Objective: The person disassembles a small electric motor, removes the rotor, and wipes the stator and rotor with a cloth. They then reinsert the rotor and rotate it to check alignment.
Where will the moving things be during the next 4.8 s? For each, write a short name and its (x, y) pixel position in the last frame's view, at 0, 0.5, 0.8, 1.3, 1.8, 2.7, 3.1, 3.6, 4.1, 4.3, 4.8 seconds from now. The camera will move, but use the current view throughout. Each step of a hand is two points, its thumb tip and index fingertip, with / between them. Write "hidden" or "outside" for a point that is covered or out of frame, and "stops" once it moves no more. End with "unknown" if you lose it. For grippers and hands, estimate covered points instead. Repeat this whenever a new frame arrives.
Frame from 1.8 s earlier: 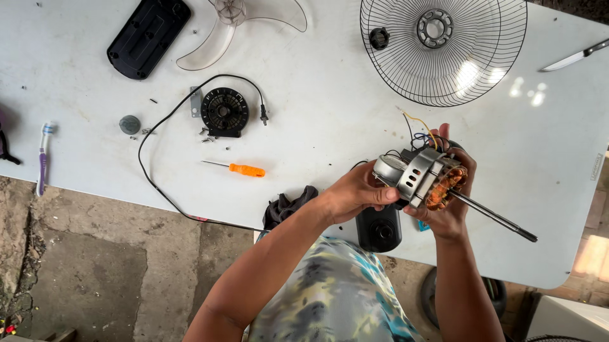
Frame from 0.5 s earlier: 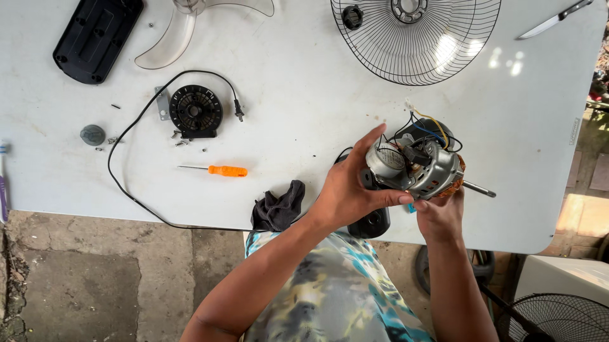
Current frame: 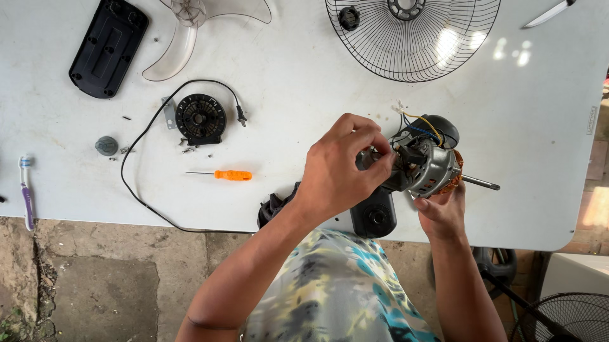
motor stator with copper windings and rear housing: (422, 167) (423, 168) (421, 168) (412, 165) (393, 161) (405, 160) stops
rotor with long steel shaft: (462, 178) (464, 177) (463, 177) (458, 175) (435, 177) (445, 177) (445, 175) stops
left hand: (389, 158)/(384, 150) (379, 137)/(378, 129) (380, 195)/(390, 166) (398, 197)/(357, 122) (390, 190)/(375, 136) (408, 184)/(386, 140) (404, 186)/(383, 139) stops
right hand: (415, 200)/(428, 149) (418, 202)/(423, 153) (416, 202)/(423, 153) (410, 199)/(415, 152) (456, 190)/(463, 170) (454, 181)/(460, 168) (466, 182)/(473, 179) (482, 178)/(465, 195) (474, 178)/(465, 183) (475, 179)/(467, 184) (483, 177)/(467, 187)

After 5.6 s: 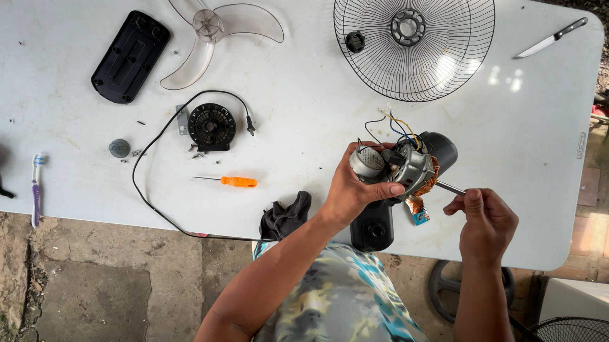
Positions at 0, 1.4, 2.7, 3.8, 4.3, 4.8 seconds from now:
motor stator with copper windings and rear housing: (401, 168) (397, 170) (365, 145) (362, 149) (362, 149) (366, 151)
rotor with long steel shaft: (442, 184) (435, 188) (388, 166) (379, 160) (381, 158) (385, 168)
left hand: (401, 188)/(383, 150) (395, 188)/(381, 151) (335, 134)/(366, 136) (331, 134)/(370, 137) (334, 138)/(368, 141) (338, 139)/(375, 139)
right hand: (472, 189)/(462, 193) (458, 199)/(455, 199) (396, 191)/(412, 185) (376, 178)/(389, 176) (378, 174)/(384, 166) (378, 177)/(402, 177)

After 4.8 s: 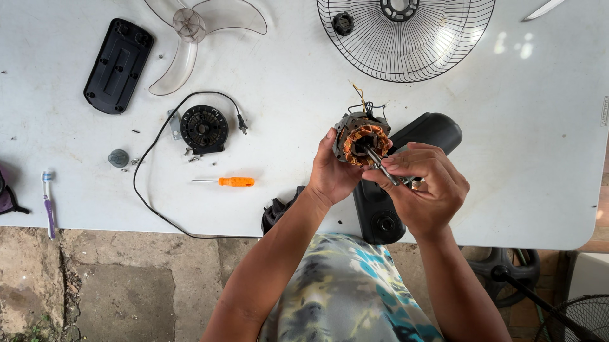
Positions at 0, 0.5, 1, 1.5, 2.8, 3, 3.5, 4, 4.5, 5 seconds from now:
rotor with long steel shaft: (375, 160) (376, 163) (373, 159) (377, 163) (476, 204) (474, 204) (471, 204) (472, 205) (476, 211) (477, 216)
right hand: (368, 170)/(393, 169) (358, 186)/(403, 155) (372, 171)/(376, 168) (370, 173)/(390, 178) (521, 214)/(524, 213) (516, 213)/(521, 213) (517, 213)/(519, 216) (516, 215)/(520, 214) (518, 214)/(523, 216) (520, 217)/(527, 219)

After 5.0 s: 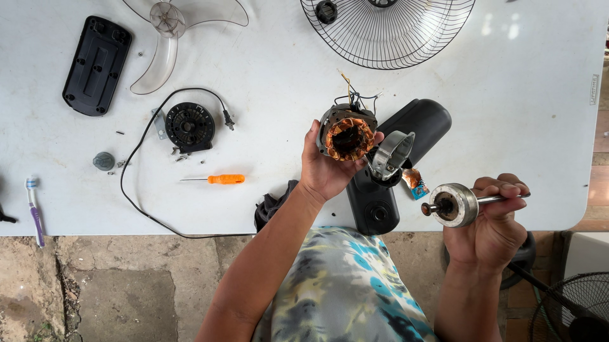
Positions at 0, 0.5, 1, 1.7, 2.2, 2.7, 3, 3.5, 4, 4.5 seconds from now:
motor stator with copper windings and rear housing: (347, 133) (345, 134) (344, 134) (351, 131) (348, 127) (349, 128) (350, 129) (352, 128) (361, 131) (363, 134)
rotor with long steel shaft: (470, 202) (458, 195) (449, 194) (442, 181) (457, 162) (454, 162) (428, 161) (401, 151) (387, 156) (387, 160)
left hand: (312, 120)/(359, 116) (309, 120)/(357, 117) (308, 117)/(358, 114) (313, 118)/(361, 114) (311, 117)/(362, 114) (312, 116)/(362, 113) (313, 117)/(362, 113) (317, 121)/(352, 119) (324, 124)/(354, 121) (325, 126)/(357, 123)
right hand: (513, 201)/(520, 202) (502, 202)/(521, 215) (494, 210)/(513, 214) (485, 196)/(506, 200) (510, 175)/(513, 183) (510, 174)/(513, 180) (473, 175)/(486, 175) (424, 159)/(448, 163) (398, 163)/(416, 167) (390, 164)/(418, 169)

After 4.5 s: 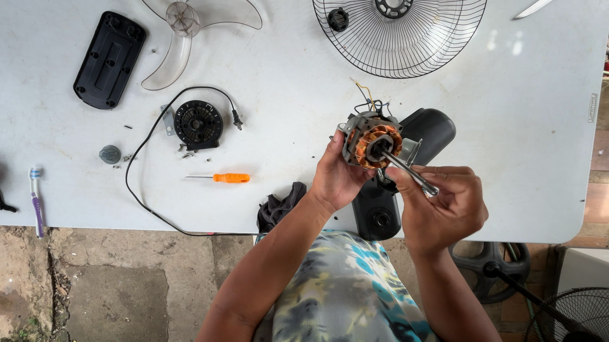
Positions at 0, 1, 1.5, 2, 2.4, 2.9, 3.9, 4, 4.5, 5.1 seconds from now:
motor stator with copper windings and rear housing: (371, 140) (384, 158) (386, 167) (380, 166) (357, 149) stops
rotor with long steel shaft: (398, 163) (426, 179) (434, 193) (417, 194) (386, 181) (385, 170) (375, 180) stops
left hand: (336, 130)/(366, 129) (375, 184)/(370, 129) (383, 198)/(378, 139) (366, 182)/(376, 134) (328, 150)/(360, 125) (320, 149)/(354, 126) (320, 155)/(358, 133) stops
right hand: (401, 168)/(428, 173) (425, 185)/(436, 177) (431, 198)/(431, 195) (419, 200)/(421, 202) (393, 195)/(406, 191) (392, 189)/(406, 188) (392, 204)/(410, 208) (396, 203)/(410, 204) (398, 201)/(414, 204) (397, 201)/(407, 197)

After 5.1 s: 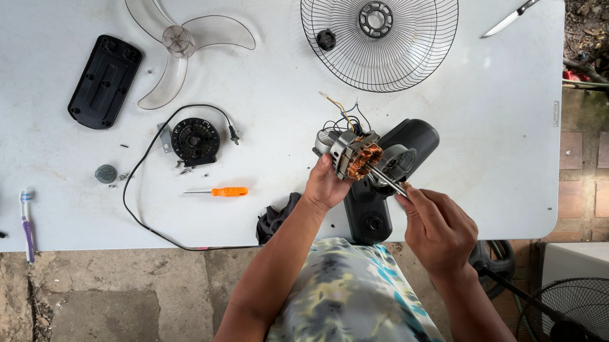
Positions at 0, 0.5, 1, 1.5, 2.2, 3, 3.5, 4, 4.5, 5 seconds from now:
motor stator with copper windings and rear housing: (352, 154) (350, 155) (347, 155) (342, 161) (325, 156) (325, 154) (324, 156) (327, 156) (330, 157) (336, 157)
rotor with long steel shaft: (380, 175) (380, 178) (374, 181) (359, 193) (342, 174) (357, 158) (358, 158) (361, 157) (363, 157) (368, 157)
silver motor end cover: (394, 164) (394, 164) (394, 164) (396, 163) (394, 163) (397, 160) (398, 161) (402, 160) stops
left hand: (325, 157)/(353, 139) (324, 156)/(354, 139) (319, 155)/(353, 140) (309, 160)/(354, 140) (289, 154)/(334, 140) (306, 157)/(320, 155) (311, 159)/(321, 158) (320, 162)/(324, 157) (323, 162)/(326, 155) (328, 162)/(330, 157)
right hand: (400, 193)/(409, 189) (396, 200)/(409, 197) (430, 192)/(418, 205) (378, 201)/(391, 174) (379, 191)/(409, 137) (413, 175)/(415, 135) (416, 170)/(403, 134) (408, 182)/(399, 136) stops

